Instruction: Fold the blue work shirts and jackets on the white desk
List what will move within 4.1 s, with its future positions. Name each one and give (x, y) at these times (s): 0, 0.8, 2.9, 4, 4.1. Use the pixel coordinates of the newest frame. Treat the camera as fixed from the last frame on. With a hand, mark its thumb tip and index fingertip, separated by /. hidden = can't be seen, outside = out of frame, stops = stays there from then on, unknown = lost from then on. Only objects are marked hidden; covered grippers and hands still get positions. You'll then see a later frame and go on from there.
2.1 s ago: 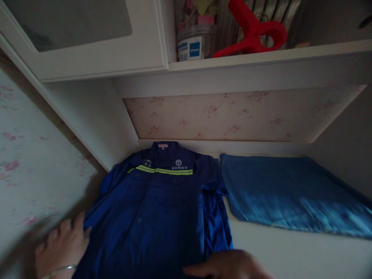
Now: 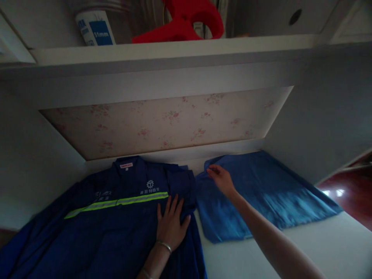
light blue work shirt with thin yellow stripe: (262, 194) (283, 273) outside outside outside
left hand: (188, 217)/(183, 200) outside outside outside outside

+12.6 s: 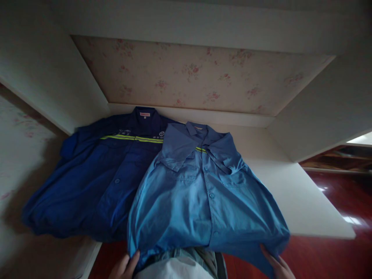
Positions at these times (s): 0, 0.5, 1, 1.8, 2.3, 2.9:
light blue work shirt with thin yellow stripe: (203, 198) (211, 198) (231, 198) (258, 146) stops

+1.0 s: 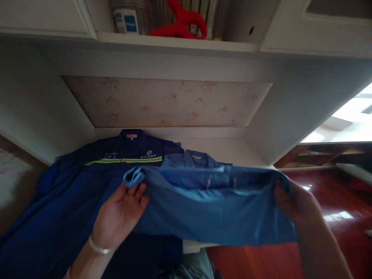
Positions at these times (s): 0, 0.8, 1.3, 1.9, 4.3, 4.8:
light blue work shirt with thin yellow stripe: (209, 205) (230, 155) stops
navy work shirt with reflective stripe and chest logos: (87, 198) (87, 198) (87, 198) (87, 198) (157, 198) (162, 201)
left hand: (129, 184)/(135, 180) (190, 157)/(187, 151) (201, 147)/(197, 142) (157, 219)/(157, 216) (119, 163)/(114, 162) (91, 170)/(90, 173)
right hand: (274, 170)/(274, 167) (224, 158)/(224, 153) (233, 149)/(232, 146) (191, 160)/(189, 160) (206, 151)/(209, 153) unknown

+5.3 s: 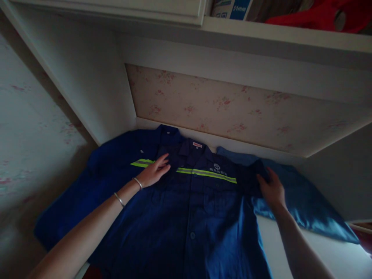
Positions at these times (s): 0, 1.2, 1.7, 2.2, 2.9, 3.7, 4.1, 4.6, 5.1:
navy work shirt with reflective stripe and chest logos: (189, 217) (190, 231) (195, 238) (202, 250) (196, 206) (211, 216) (251, 188) (270, 191) (309, 203)
left hand: (168, 166)/(168, 156) outside unknown

